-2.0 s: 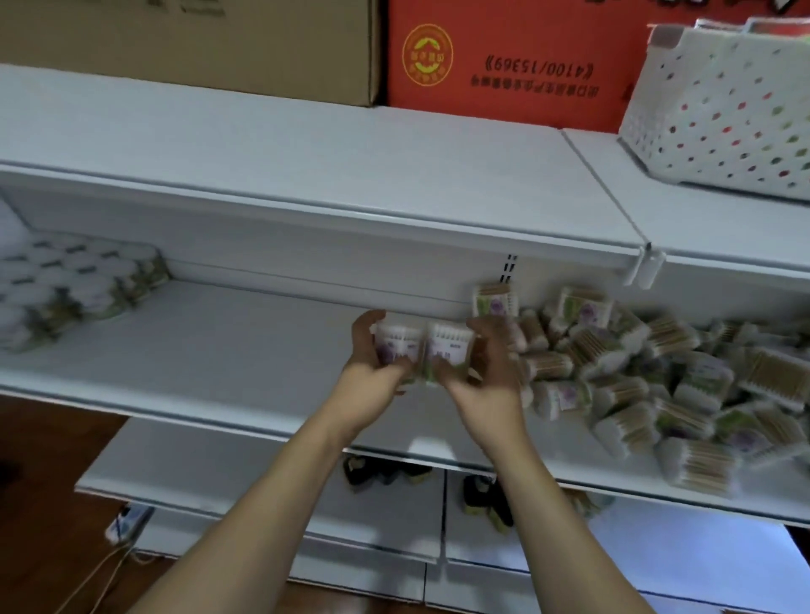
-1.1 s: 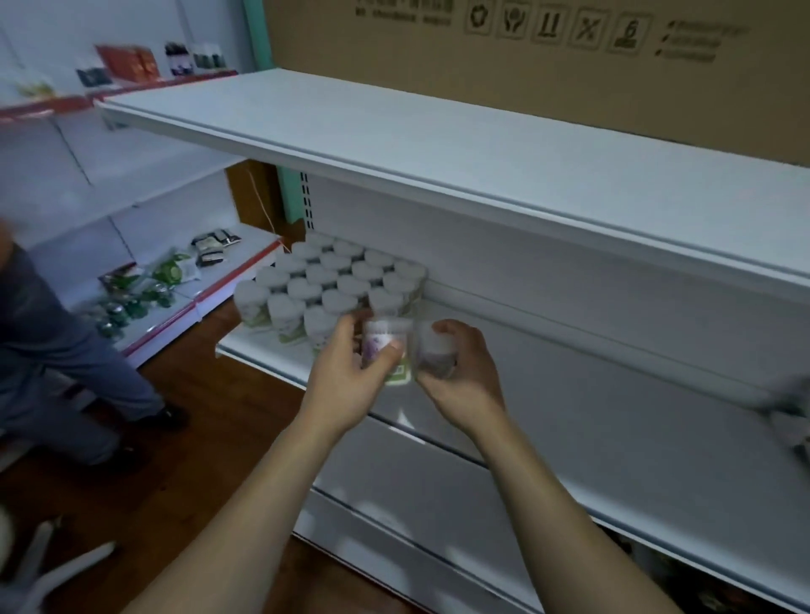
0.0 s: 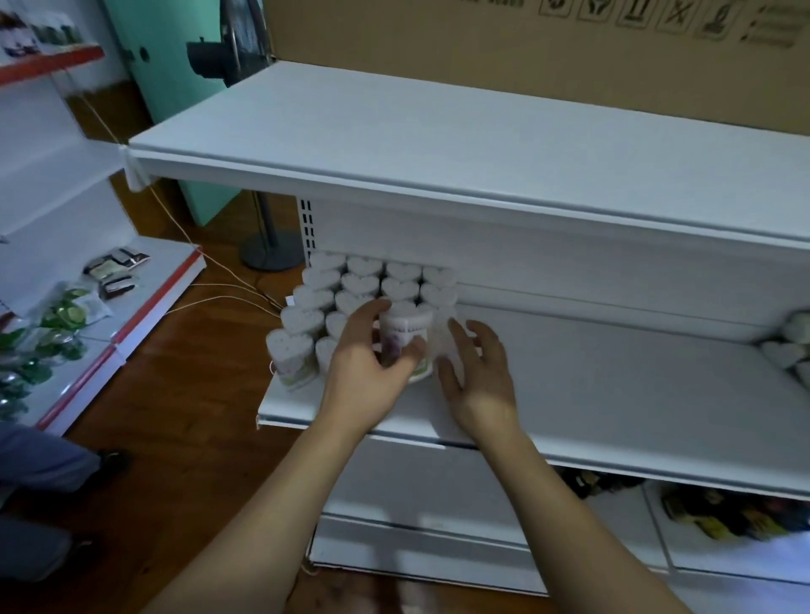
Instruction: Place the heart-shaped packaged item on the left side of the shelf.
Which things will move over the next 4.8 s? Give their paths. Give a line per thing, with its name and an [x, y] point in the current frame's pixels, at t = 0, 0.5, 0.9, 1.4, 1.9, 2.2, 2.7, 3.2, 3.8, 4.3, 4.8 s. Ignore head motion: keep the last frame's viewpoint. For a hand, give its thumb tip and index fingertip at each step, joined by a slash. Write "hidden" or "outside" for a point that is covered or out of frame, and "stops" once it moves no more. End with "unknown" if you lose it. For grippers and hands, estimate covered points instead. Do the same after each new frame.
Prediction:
heart-shaped cotton swab box: [405, 335] [452, 360] [430, 373] [432, 375] stops
heart-shaped cotton swab box: hidden hidden hidden hidden hidden hidden outside outside outside outside [764, 381]
left hand: [417, 341]/[388, 302] [433, 371]/[410, 315] [403, 396]/[390, 350] [464, 368]/[435, 321] [736, 417]/[693, 360] outside outside outside outside outside [808, 365]/[797, 370]
right hand: [444, 356]/[450, 327] [454, 374]/[462, 337] [432, 393]/[435, 363] [469, 390]/[488, 352] [762, 448]/[775, 410] outside outside outside outside outside outside

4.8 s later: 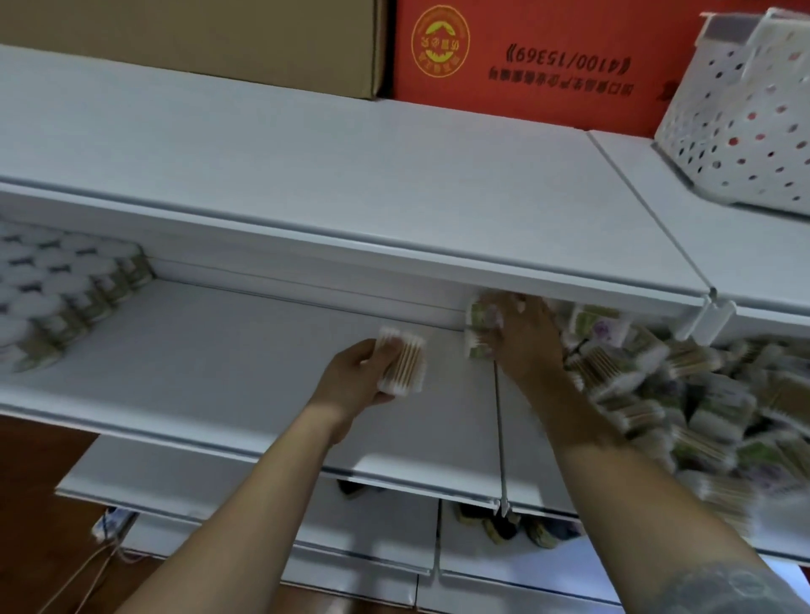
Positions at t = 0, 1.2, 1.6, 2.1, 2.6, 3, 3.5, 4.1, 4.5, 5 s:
heart-shaped cotton swab box: [401, 362] [68, 392] [19, 340] outside outside outside outside outside outside outside
heart-shaped cotton swab box: hidden [110, 393] [75, 334] [36, 269] outside [3, 264] [53, 263] [143, 285] [145, 279] [145, 278]
heart-shaped cotton swab box: [485, 317] [195, 366] [163, 327] [170, 292] [159, 266] [163, 258] stops
left hand: [392, 340]/[401, 347] [43, 374]/[77, 382] [2, 320]/[28, 330] outside outside outside outside/[20, 239] outside outside [42, 274]/[47, 244]
right hand: [498, 339]/[504, 313] [189, 373]/[197, 343] [157, 331]/[152, 308] [170, 322]/[170, 294] [145, 303]/[152, 257] [87, 267]/[110, 255] [44, 268]/[74, 247] [131, 307]/[139, 279] [136, 299]/[141, 270] [33, 258]/[53, 244]

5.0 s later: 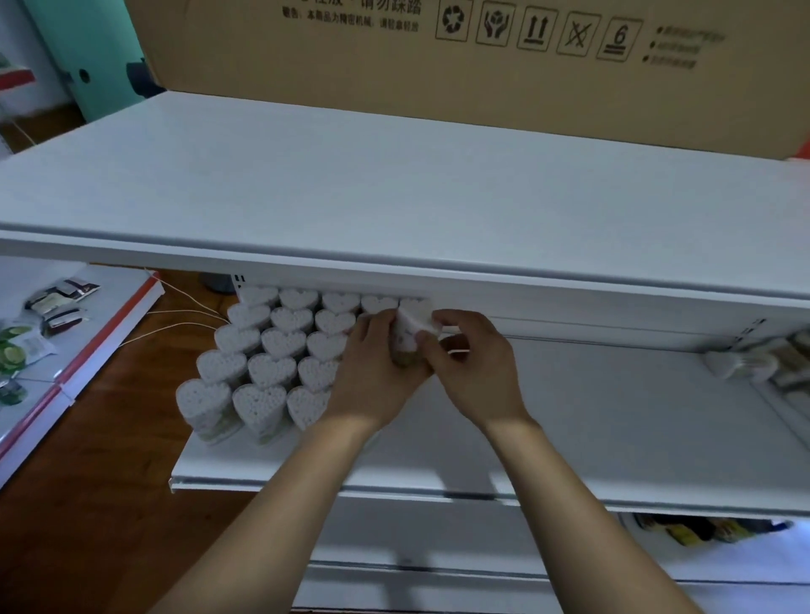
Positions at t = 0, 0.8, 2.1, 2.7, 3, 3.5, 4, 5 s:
heart-shaped cotton swab box: [414, 329] [423, 363] [415, 355] stops
heart-shaped cotton swab box: [740, 366] [740, 366] [740, 366] [740, 366] [740, 366] [770, 387] outside outside
left hand: [430, 350]/[402, 316] [402, 390]/[382, 342] [678, 445]/[640, 389] outside/[784, 409] [789, 406]/[750, 370] [791, 413]/[770, 359] outside outside
right hand: [426, 335]/[432, 317] [422, 385]/[427, 351] [695, 479]/[705, 440] outside [794, 397]/[793, 352] [791, 405]/[779, 380] outside outside

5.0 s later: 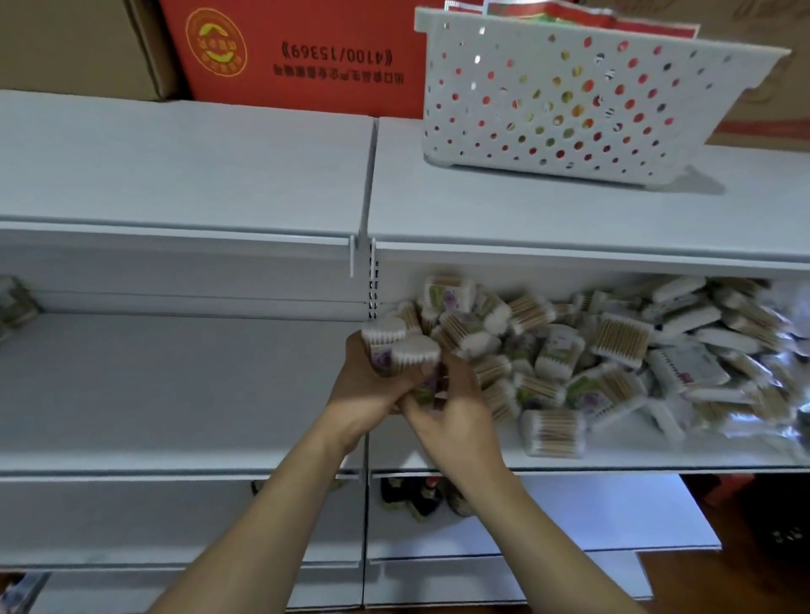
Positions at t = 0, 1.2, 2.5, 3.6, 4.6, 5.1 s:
heart-shaped cotton swab box: [383, 342] [361, 376] outside outside outside outside
heart-shaped cotton swab box: [416, 367] [397, 404] outside outside stops
left hand: [428, 369]/[387, 342] [352, 356]/[362, 364] outside outside outside [290, 444]/[319, 390]
right hand: [403, 392]/[428, 359] [405, 431]/[411, 376] outside outside outside/[61, 386] [381, 451]/[425, 429]

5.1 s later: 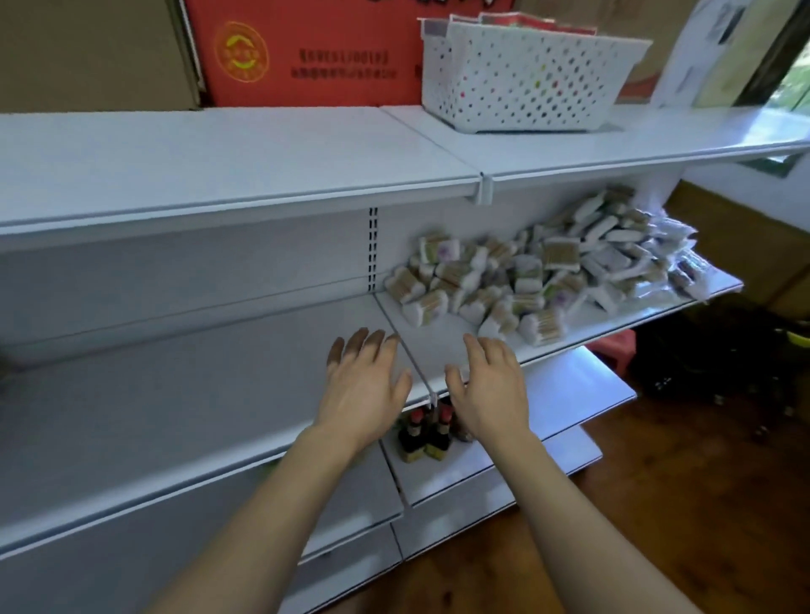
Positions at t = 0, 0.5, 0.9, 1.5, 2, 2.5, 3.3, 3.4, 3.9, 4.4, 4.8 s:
heart-shaped cotton swab box: [499, 319] [500, 318] [501, 317] [490, 324] [454, 333] [202, 443] outside outside outside outside outside
heart-shaped cotton swab box: [543, 327] [543, 327] [543, 327] [530, 334] [498, 318] [281, 396] [35, 394] [26, 394] [13, 355] stops
left hand: [408, 367]/[392, 336] [473, 322]/[465, 302] [503, 298]/[506, 317] [488, 310]/[476, 306] [458, 321]/[430, 299] [216, 440]/[164, 406] outside outside outside outside outside
right hand: [454, 365]/[473, 344] [484, 353]/[492, 327] [513, 328]/[511, 316] [539, 352]/[535, 324] [504, 298]/[506, 316] [291, 391]/[300, 379] [25, 411]/[37, 388] [17, 420]/[24, 393] [9, 402]/[8, 342] outside outside

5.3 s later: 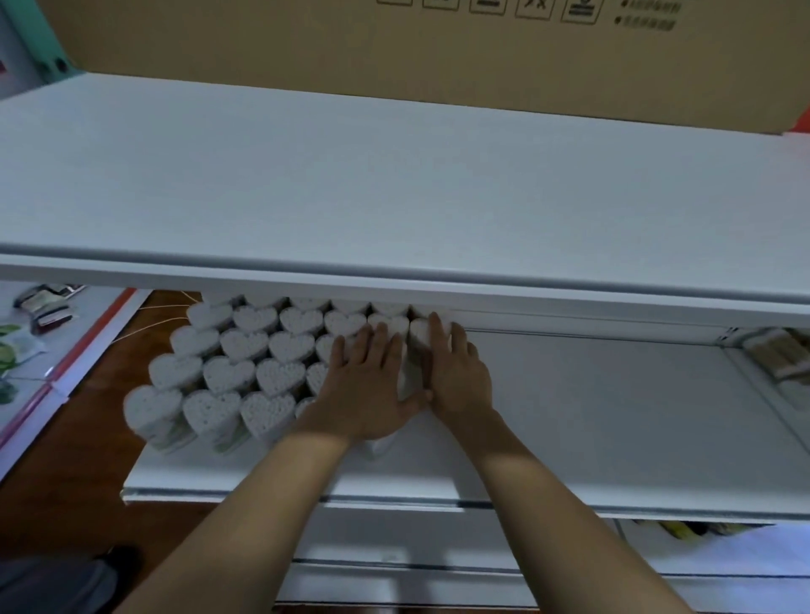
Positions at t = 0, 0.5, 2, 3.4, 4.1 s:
heart-shaped cotton swab box: hidden hidden [791, 395] [748, 437] [491, 424]
heart-shaped cotton swab box: hidden hidden hidden outside [513, 406]
left hand: [428, 387]/[397, 328] [438, 365]/[406, 315] outside/[808, 375] outside/[776, 404] [536, 439]/[494, 402]
right hand: [427, 366]/[438, 313] [437, 359]/[462, 314] outside outside [519, 417]/[509, 388]

